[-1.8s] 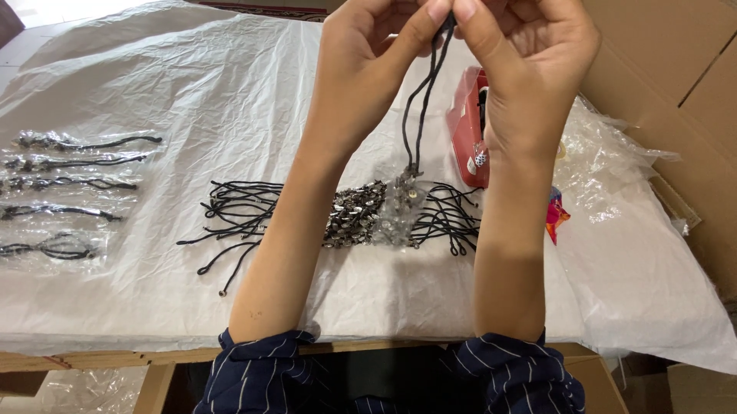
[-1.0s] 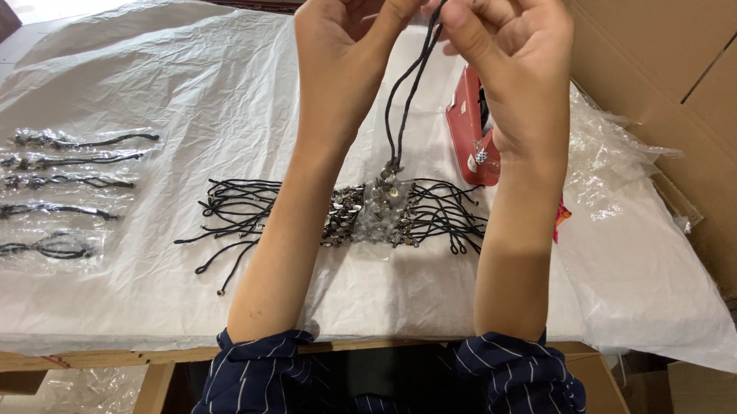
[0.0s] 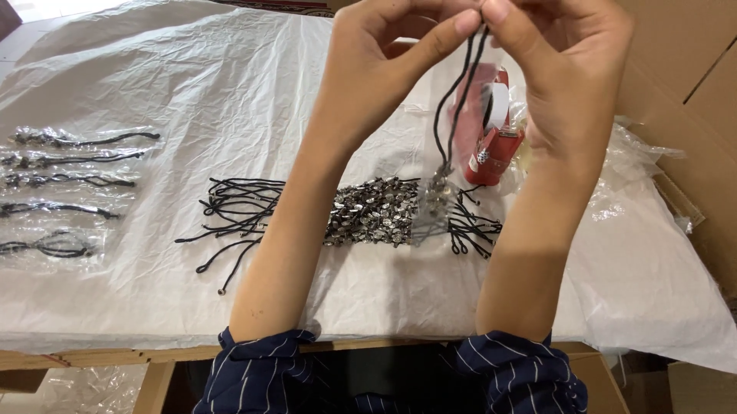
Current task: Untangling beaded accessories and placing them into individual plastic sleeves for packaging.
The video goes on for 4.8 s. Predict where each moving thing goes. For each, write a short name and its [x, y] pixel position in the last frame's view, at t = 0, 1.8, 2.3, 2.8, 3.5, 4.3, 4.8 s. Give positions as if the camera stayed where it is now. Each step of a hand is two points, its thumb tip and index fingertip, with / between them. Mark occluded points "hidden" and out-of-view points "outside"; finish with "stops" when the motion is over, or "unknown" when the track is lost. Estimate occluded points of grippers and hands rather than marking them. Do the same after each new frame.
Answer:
black cord bracelet with silver beads: [446, 144] [436, 146] [414, 153] [423, 130] [417, 97] [403, 116] [396, 106]
clear plastic sleeve: [453, 124] [447, 122] [431, 119] [432, 94] [419, 83] [402, 99] [398, 96]
left hand: [476, 21]/[479, 12] outside [461, 83]/[453, 23] [441, 113]/[443, 84] [410, 56]/[412, 51] [396, 53]/[390, 63] [400, 46]/[404, 50]
right hand: [483, 1]/outside outside/[532, 31] outside/[542, 21] outside [451, 24]/[453, 23] [406, 55]/[416, 43] [410, 47]/[418, 26]

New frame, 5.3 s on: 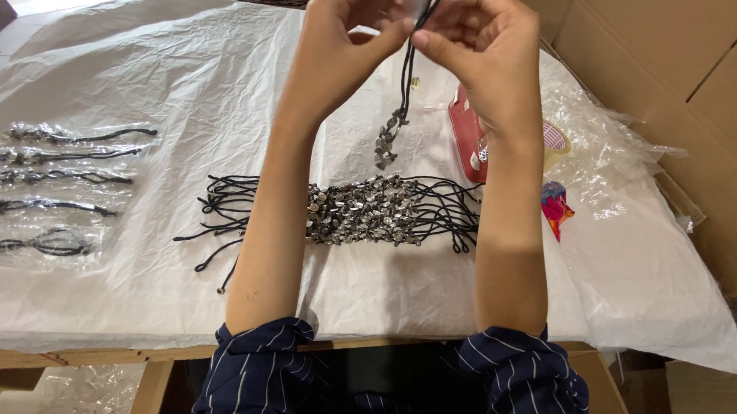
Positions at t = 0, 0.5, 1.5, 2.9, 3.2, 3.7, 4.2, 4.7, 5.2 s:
black cord bracelet with silver beads: [404, 92] [398, 98] [399, 113] [394, 61] [379, 152] [368, 151] [374, 122] [373, 120] [399, 127]
clear plastic sleeve: [403, 83] [399, 88] [402, 94] [428, 61] [394, 146] [399, 132] [375, 114] [373, 112] [398, 113]
left hand: [411, 21]/[403, 10] outside/[401, 2] [425, 13]/outside [319, 69]/[316, 48] [330, 126]/[322, 112] [406, 163]/[403, 125] [382, 82]/[394, 65] [380, 49]/[392, 46] [398, 54]/[413, 37]
right hand: [408, 38]/[429, 13] [422, 11]/outside outside/[436, 3] [532, 34]/[545, 17] [451, 98]/[443, 102] [427, 74]/[416, 97] [412, 89]/[405, 61] [420, 47]/[402, 44] [409, 30]/[422, 28]

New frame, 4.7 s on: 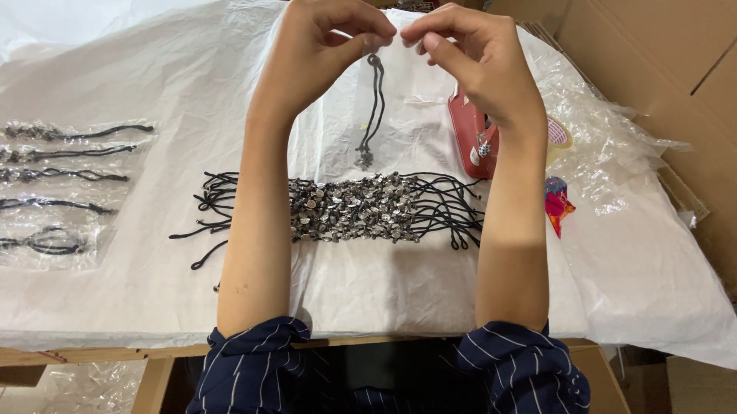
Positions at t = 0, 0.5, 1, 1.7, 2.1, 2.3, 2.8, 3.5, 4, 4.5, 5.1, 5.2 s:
black cord bracelet with silver beads: [374, 115] [400, 122] [391, 138] [387, 124] [382, 112] [383, 117] [374, 92] [363, 214] [364, 227] stops
clear plastic sleeve: [374, 106] [399, 107] [392, 117] [389, 111] [386, 98] [387, 104] [376, 85] [364, 221] [365, 236] stops
left hand: [381, 40]/[393, 37] [400, 46]/[416, 27] [397, 6]/[391, 4] [395, 34]/[396, 34] [390, 27]/[390, 29] [392, 28]/[389, 31] [386, 38]/[385, 43] [355, 275]/[366, 266] [352, 302]/[367, 280] [364, 308]/[374, 286] [368, 301]/[375, 283] [370, 302]/[375, 283]
right hand: [422, 38]/[403, 36] [411, 20]/[424, 18] [391, 36]/[405, 2] [417, 10]/[433, 3] [414, 29]/[422, 25] [415, 31]/[422, 29] [403, 48]/[408, 40] [395, 281]/[390, 269] [393, 294]/[389, 288] [395, 287]/[383, 284] [395, 288]/[381, 285] [391, 292]/[381, 286]

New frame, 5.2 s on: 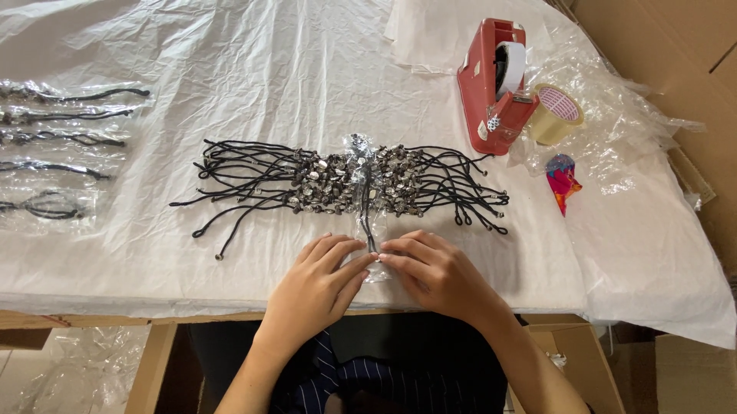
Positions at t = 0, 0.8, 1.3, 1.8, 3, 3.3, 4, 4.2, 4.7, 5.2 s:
right hand: [391, 264]/[381, 258] [506, 131]/[504, 130] [554, 73]/[533, 98] [520, 85]/[517, 90] [530, 85]/[524, 98] [527, 98]/[538, 121] [522, 89]/[509, 112] [521, 94]/[513, 103] [523, 89]/[520, 97] [525, 90]/[520, 98]

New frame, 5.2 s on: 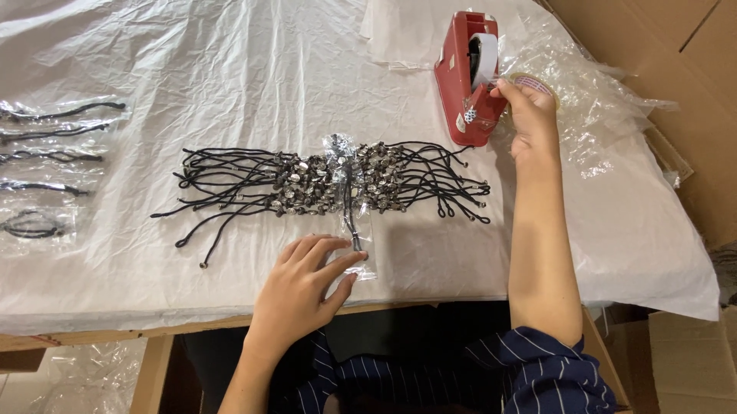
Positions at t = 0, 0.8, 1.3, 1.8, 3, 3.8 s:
right hand: [500, 82]/[495, 91] [498, 88]/[492, 96] [503, 98]/[485, 105] [498, 99]/[483, 105] [496, 93]/[487, 110] [498, 92]/[487, 107]

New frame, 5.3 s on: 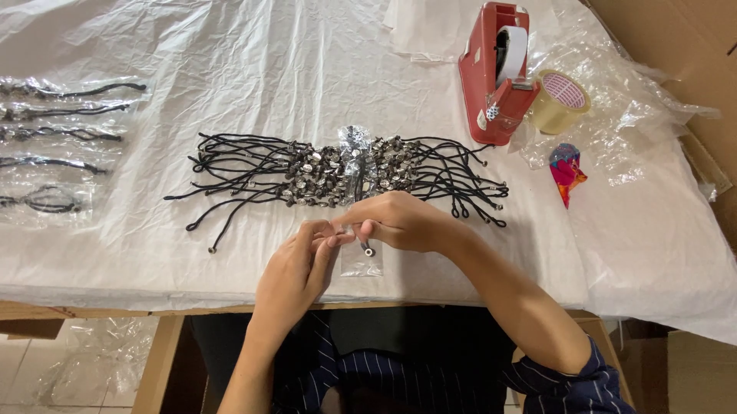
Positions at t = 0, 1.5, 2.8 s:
piece of clear tape: [343, 231] [357, 190] [362, 234]
left hand: [334, 241]/[333, 233] [357, 268]/[362, 257] [357, 269]/[362, 259]
right hand: [362, 229]/[331, 227] [361, 218]/[362, 211] [361, 238]/[371, 231]

